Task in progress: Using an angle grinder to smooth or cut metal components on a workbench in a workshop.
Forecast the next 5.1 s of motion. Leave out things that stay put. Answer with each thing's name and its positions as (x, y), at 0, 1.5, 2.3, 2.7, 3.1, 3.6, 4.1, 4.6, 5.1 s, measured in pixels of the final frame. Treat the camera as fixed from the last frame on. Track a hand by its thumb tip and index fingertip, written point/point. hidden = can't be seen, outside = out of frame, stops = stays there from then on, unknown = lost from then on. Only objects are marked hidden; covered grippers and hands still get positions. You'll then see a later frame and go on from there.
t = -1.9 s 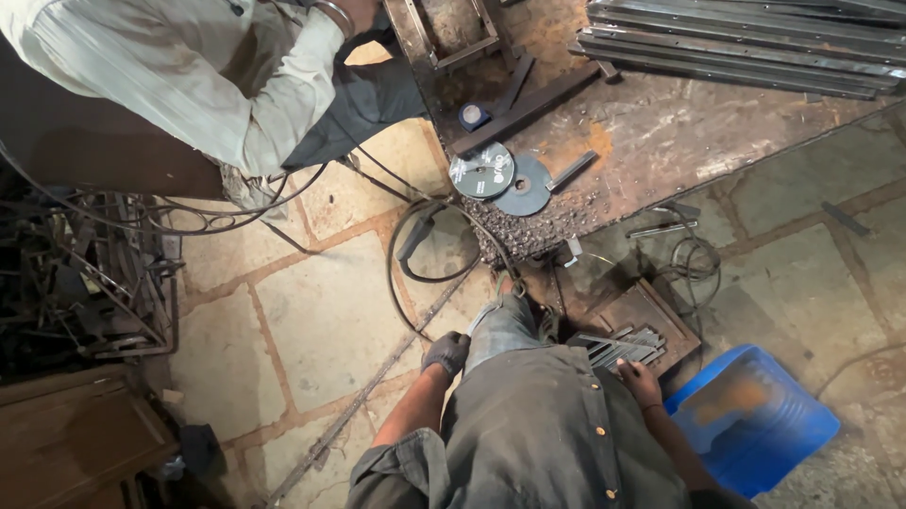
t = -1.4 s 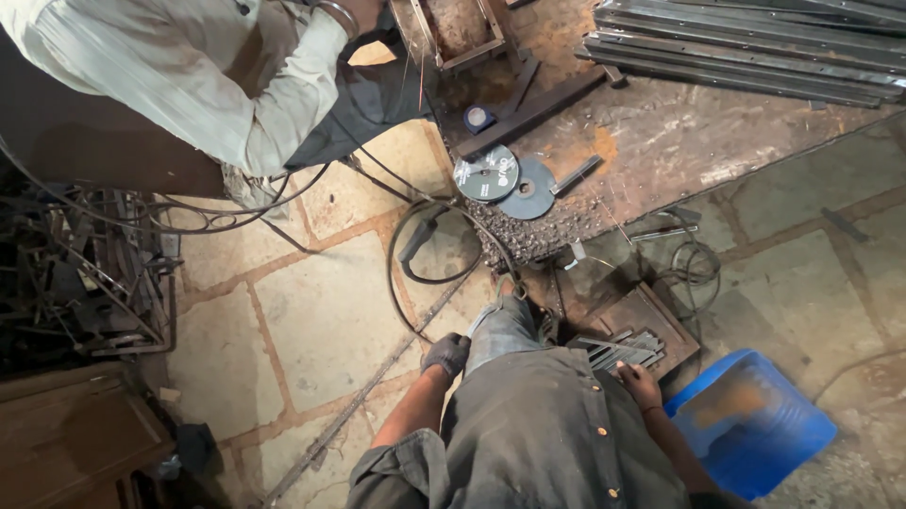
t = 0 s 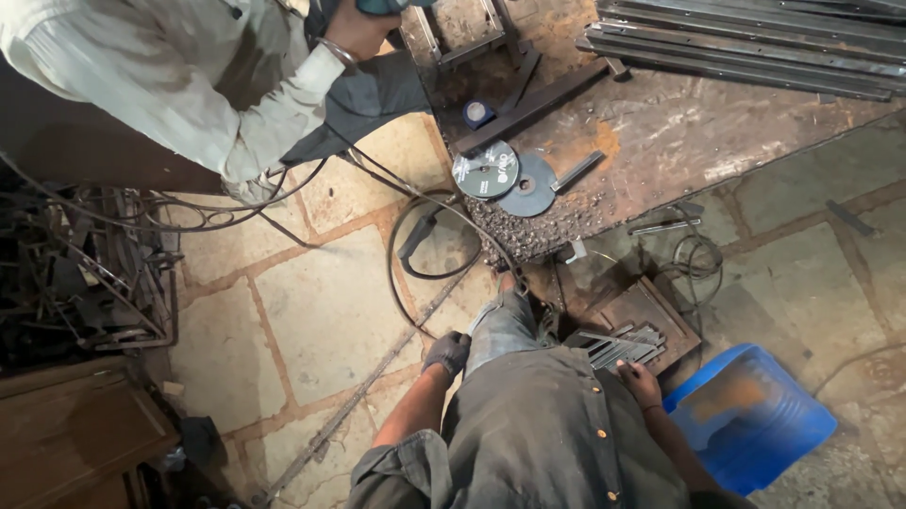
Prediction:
left hand: (468, 336)/(462, 340) (470, 334)/(464, 338) (460, 340)/(455, 346) (459, 325)/(458, 330) (458, 317)/(458, 326) (460, 306)/(462, 316) stops
right hand: (617, 362)/(621, 366) (621, 362)/(623, 366) (616, 350)/(619, 358) (615, 344)/(628, 353) (620, 357)/(626, 351) (621, 357)/(627, 359) (620, 354)/(627, 355) (619, 351)/(622, 348) (617, 351)/(620, 346)

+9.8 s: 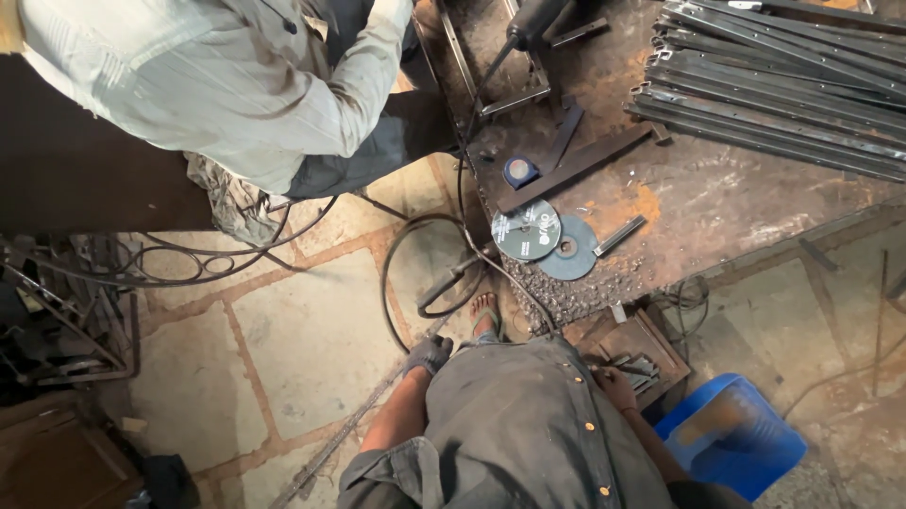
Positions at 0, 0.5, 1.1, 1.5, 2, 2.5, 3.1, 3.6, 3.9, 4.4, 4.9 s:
right hand: (592, 365)/(597, 368) (594, 366)/(597, 369) (594, 365)/(597, 369) (592, 365)/(597, 369) (589, 366)/(595, 368) (589, 364)/(590, 363) (574, 358)/(575, 368) (584, 370)/(584, 372) (589, 368)/(597, 371) (586, 366)/(589, 366) (581, 368)/(588, 373)

